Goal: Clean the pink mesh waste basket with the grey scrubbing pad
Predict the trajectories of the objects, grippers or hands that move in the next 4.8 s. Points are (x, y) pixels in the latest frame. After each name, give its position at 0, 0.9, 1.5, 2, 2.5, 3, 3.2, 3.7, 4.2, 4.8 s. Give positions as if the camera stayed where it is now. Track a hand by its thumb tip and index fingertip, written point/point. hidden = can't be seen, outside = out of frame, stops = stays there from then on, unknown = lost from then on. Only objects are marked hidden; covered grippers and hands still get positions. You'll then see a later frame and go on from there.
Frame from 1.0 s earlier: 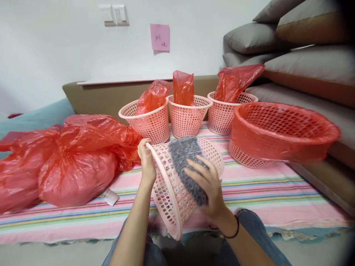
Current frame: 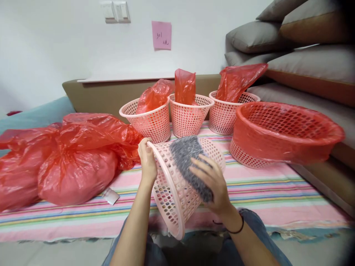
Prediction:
pink mesh waste basket: (186, 179) (181, 177) (182, 176) stops
grey scrubbing pad: (191, 166) (206, 153) (218, 146) (191, 160) (185, 170) (212, 146) (186, 169) (215, 144) (193, 158) (180, 173)
left hand: (147, 147)/(152, 141) (153, 153)/(162, 149) (152, 151)/(161, 147) (151, 150)/(159, 145) (150, 148)/(158, 143) (150, 148)/(158, 143) (151, 146)/(156, 142) (149, 147)/(157, 143) (147, 145)/(155, 140) (145, 144)/(153, 140)
right hand: (196, 188)/(190, 168) (204, 169)/(203, 154) (216, 155)/(216, 145) (195, 181)/(190, 163) (191, 196)/(183, 174) (207, 159)/(208, 147) (190, 195)/(182, 175) (211, 156)/(210, 145) (195, 182)/(191, 162) (186, 202)/(176, 181)

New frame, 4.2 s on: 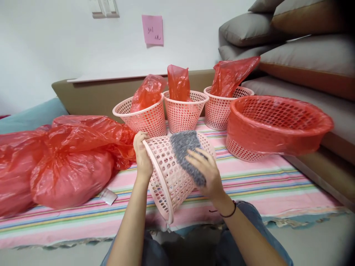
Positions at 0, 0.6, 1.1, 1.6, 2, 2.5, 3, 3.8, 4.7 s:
grey scrubbing pad: (187, 154) (174, 170) (203, 147) (203, 144) (178, 169) (213, 142) (186, 158) (203, 144) (209, 147)
right hand: (190, 178)/(186, 159) (181, 198)/(170, 178) (199, 164)/(197, 149) (201, 161)/(200, 147) (185, 195)/(175, 176) (209, 154)/(209, 143) (189, 180)/(184, 164) (200, 161)/(199, 147) (203, 162)/(204, 149)

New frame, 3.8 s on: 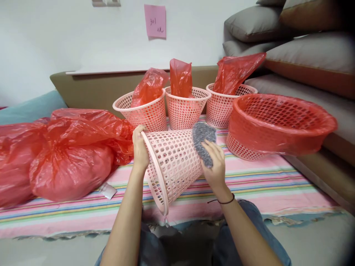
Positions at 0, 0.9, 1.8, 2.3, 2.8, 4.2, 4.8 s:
grey scrubbing pad: (204, 141) (210, 144) (174, 172) (213, 142) (197, 148) (173, 166) (185, 157)
right hand: (200, 158)/(200, 144) (204, 159)/(205, 146) (182, 199)/(172, 181) (206, 156)/(208, 144) (197, 168)/(194, 153) (178, 192)/(168, 174) (186, 180)/(180, 163)

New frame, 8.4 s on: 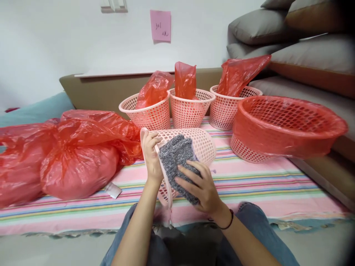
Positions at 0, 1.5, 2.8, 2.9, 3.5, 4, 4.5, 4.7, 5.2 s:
pink mesh waste basket: (180, 161) (177, 161) (207, 246) outside hidden outside (197, 211) (190, 210) (204, 210)
grey scrubbing pad: (180, 166) (183, 161) outside outside outside (273, 261) (250, 236) (245, 238) (246, 237)
left hand: (152, 152)/(162, 140) (148, 144)/(155, 136) (152, 215)/(155, 204) (119, 252)/(136, 211) unknown
right hand: (189, 190)/(176, 175) (187, 186)/(176, 175) outside outside unknown

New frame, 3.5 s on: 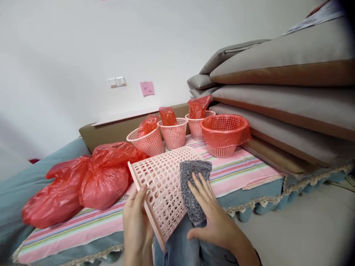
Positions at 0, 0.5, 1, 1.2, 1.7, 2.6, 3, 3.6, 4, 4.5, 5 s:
pink mesh waste basket: (168, 191) (176, 184) (180, 178) (179, 183) (183, 176) (183, 177) (180, 182) (182, 192) (182, 187) (179, 189) (179, 185)
grey scrubbing pad: (195, 188) (203, 177) (206, 183) (203, 184) (202, 181) (214, 182) (185, 186) (214, 180) (176, 191) (215, 180) (188, 185)
left hand: (149, 185)/(149, 181) (159, 191)/(158, 188) (185, 198)/(181, 189) (184, 208)/(183, 205) (180, 200)/(187, 199) (164, 182)/(177, 188) (159, 183)/(171, 186) (160, 185)/(171, 186) (160, 182)/(165, 182) (164, 184)/(175, 188) (163, 178)/(169, 176)
right hand: (189, 230)/(189, 183) (193, 190)/(200, 171) (201, 184)/(207, 171) (198, 186)/(204, 171) (200, 187)/(202, 173) (210, 183)/(213, 170) (183, 198)/(182, 182) (210, 180)/(211, 167) (176, 203)/(171, 185) (211, 180)/(214, 167) (187, 195)/(184, 177)

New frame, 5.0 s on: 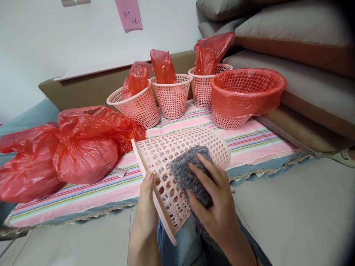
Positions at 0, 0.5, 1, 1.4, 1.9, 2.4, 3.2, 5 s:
pink mesh waste basket: (179, 175) (176, 175) (174, 174) (175, 174) (175, 174) (176, 173) (181, 174) (176, 156)
grey scrubbing pad: (193, 177) (207, 173) (206, 172) (206, 173) (206, 173) (176, 189) (179, 195) (160, 164)
left hand: (153, 167)/(163, 159) (153, 166)/(169, 162) (152, 168)/(168, 164) (151, 168)/(170, 165) (153, 168)/(172, 171) (149, 171)/(160, 166) (156, 196)/(170, 183) (139, 131)/(129, 129)
right hand: (192, 190)/(188, 166) (203, 175)/(204, 156) (202, 176)/(203, 156) (203, 176)/(204, 156) (202, 175)/(204, 156) (178, 207)/(169, 183) (181, 211)/(174, 186) (159, 174)/(152, 156)

